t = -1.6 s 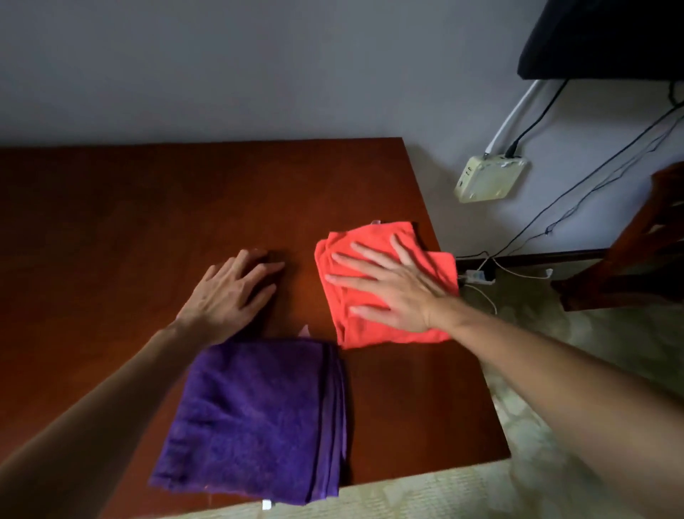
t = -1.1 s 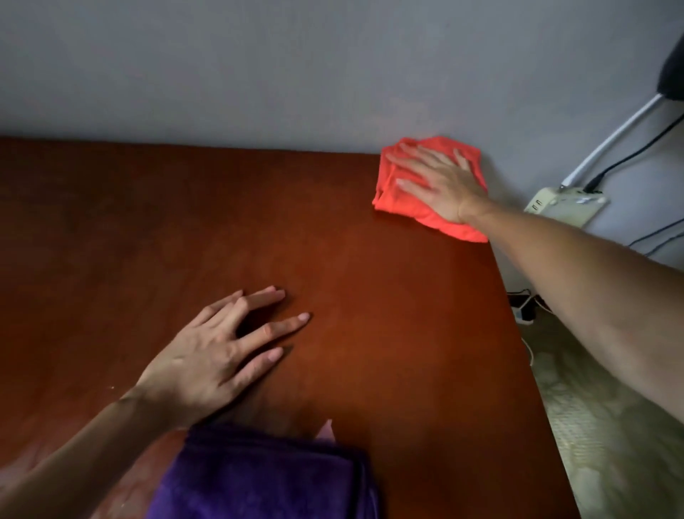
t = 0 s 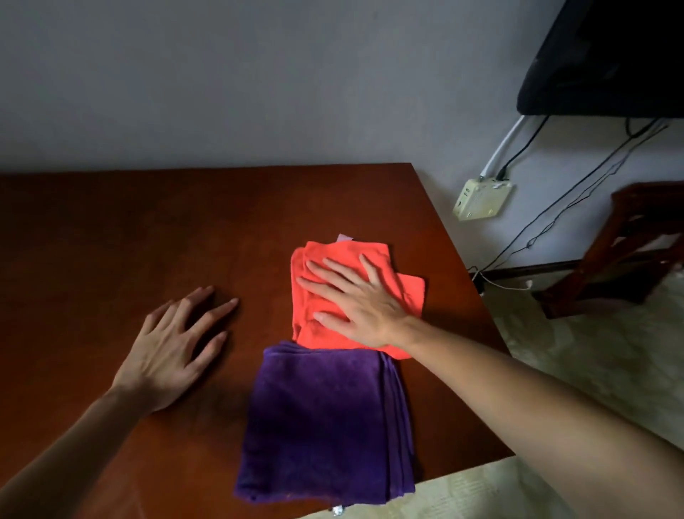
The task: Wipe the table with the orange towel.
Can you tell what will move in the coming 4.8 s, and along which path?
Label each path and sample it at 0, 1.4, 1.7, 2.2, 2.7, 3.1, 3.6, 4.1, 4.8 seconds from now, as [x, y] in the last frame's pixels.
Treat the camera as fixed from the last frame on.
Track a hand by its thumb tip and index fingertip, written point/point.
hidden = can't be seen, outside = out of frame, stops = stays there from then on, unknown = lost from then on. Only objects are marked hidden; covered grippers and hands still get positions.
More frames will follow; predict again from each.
orange towel: [353, 297] [262, 282] [240, 297] [235, 210] [246, 208] [165, 393] [128, 422] [153, 206] [96, 344]
left hand: [219, 334]/[231, 299] [157, 328]/[156, 304] [54, 348]/[64, 316] [56, 345]/[75, 310] [58, 342]/[73, 309] [44, 348]/[60, 322] outside/[17, 341] outside/[23, 335] outside
right hand: [318, 313]/[302, 278] [220, 289]/[217, 257] [209, 316]/[187, 291] [211, 222]/[193, 208] [204, 200]/[211, 183] [112, 401]/[122, 350] [94, 460]/[59, 426] [123, 219]/[112, 205] [33, 364]/[59, 313]

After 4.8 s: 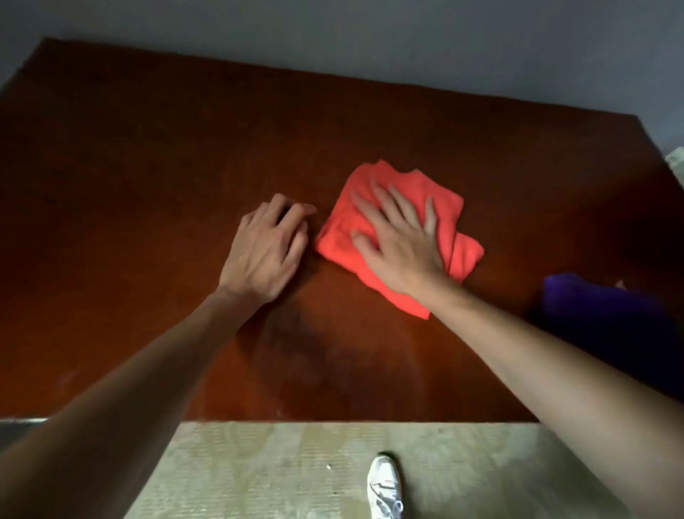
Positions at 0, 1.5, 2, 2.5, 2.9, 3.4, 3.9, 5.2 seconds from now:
orange towel: [398, 235] [347, 115] [233, 338] [238, 187] [264, 90] [263, 143] [125, 359] [154, 153]
left hand: [302, 226]/[311, 213] [201, 245]/[222, 223] [130, 257]/[144, 242] [96, 241]/[118, 215] [97, 239]/[122, 214] [93, 237]/[119, 213] outside/[20, 241] outside/[5, 220]
right hand: [354, 241]/[352, 202] [311, 103]/[314, 84] [178, 354]/[170, 300] [211, 203]/[189, 181] [231, 91]/[224, 79] [221, 132]/[230, 110] [67, 377]/[65, 317] [102, 145]/[117, 117]

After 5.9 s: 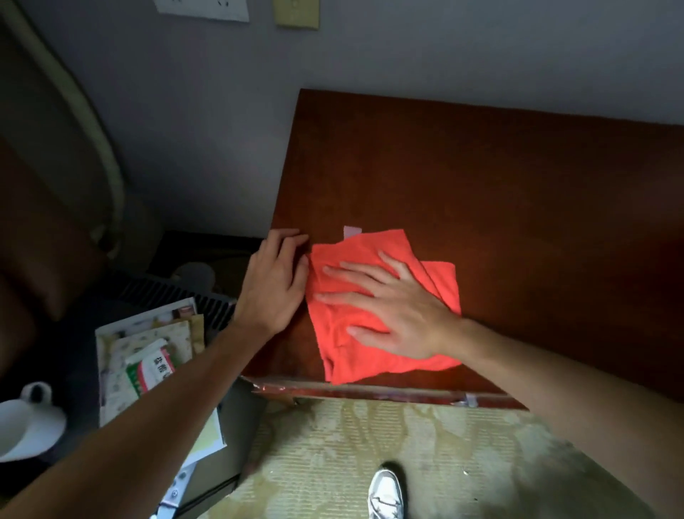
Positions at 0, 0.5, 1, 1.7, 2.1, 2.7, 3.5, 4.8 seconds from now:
orange towel: [381, 306] [348, 129] [341, 136] [293, 356] [304, 372] [338, 283] [334, 327] [407, 265]
left hand: [305, 258]/[304, 242] [306, 254]/[301, 236] [303, 246]/[301, 237] [271, 285]/[243, 289] [297, 373]/[265, 346] [294, 335]/[305, 304] [242, 277]/[249, 265] [321, 241]/[322, 232]
right hand: [348, 327]/[321, 293] [324, 136]/[310, 123] [308, 131]/[309, 114] [308, 334]/[329, 280] [332, 356]/[360, 339] [387, 341]/[374, 314] [279, 357]/[273, 291] [367, 260]/[370, 220]

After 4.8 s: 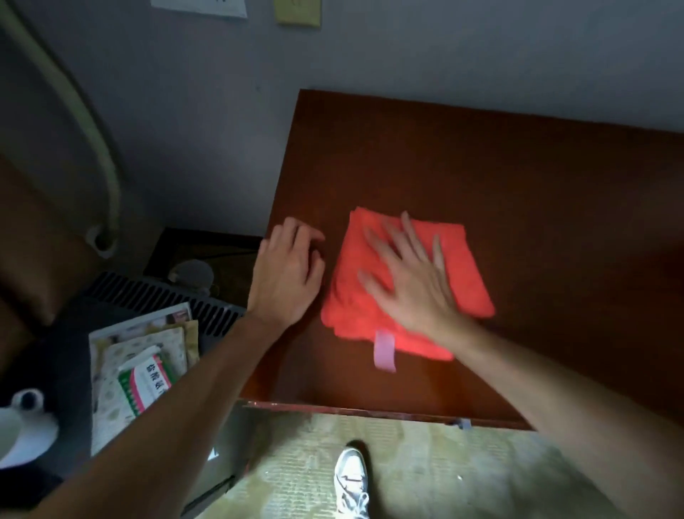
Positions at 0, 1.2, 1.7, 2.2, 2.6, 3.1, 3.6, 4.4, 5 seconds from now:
orange towel: [404, 282] [440, 144] [530, 382] [520, 256] [502, 143] [549, 199] [652, 374] [553, 140] outside
left hand: [316, 257]/[317, 246] [364, 276]/[366, 244] [368, 280]/[361, 256] [470, 276]/[446, 255] [468, 279]/[450, 253] [474, 279]/[451, 254] [522, 283]/[501, 272] [553, 301]/[548, 276] [563, 300]/[538, 285]
right hand: [362, 277]/[367, 234] [415, 124]/[425, 108] [487, 392]/[482, 325] [500, 253]/[478, 218] [484, 134]/[479, 114] [520, 184]/[532, 157] [614, 381]/[594, 321] [541, 127]/[547, 107] outside/[679, 292]

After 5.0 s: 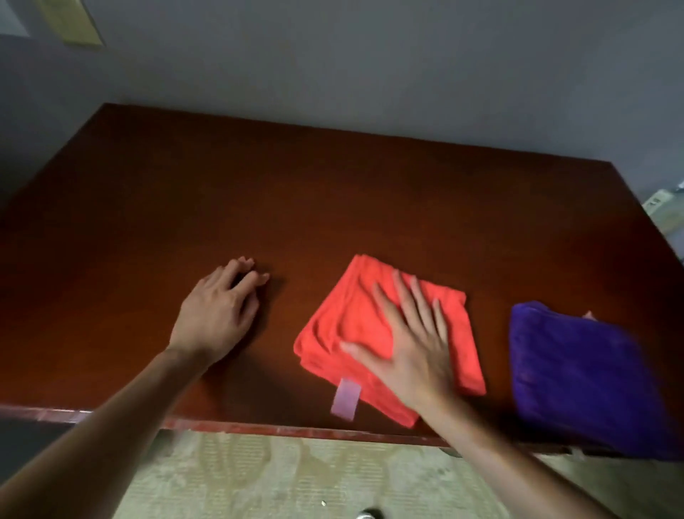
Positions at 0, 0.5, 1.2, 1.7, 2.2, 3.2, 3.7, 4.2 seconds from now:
orange towel: [390, 337] [422, 289] [438, 161] [524, 244] [552, 251] [592, 201] outside outside
left hand: [258, 294]/[261, 281] [364, 264]/[348, 248] [396, 293]/[397, 265] [398, 294]/[391, 271] [500, 249]/[483, 242] [517, 255]/[498, 233] [596, 295]/[573, 285] [672, 439]/[625, 402]
right hand: [346, 344]/[374, 286] [400, 290]/[389, 248] [421, 154]/[426, 135] [509, 250]/[506, 209] [537, 253]/[526, 216] [578, 198]/[583, 174] [671, 345]/[677, 299] outside

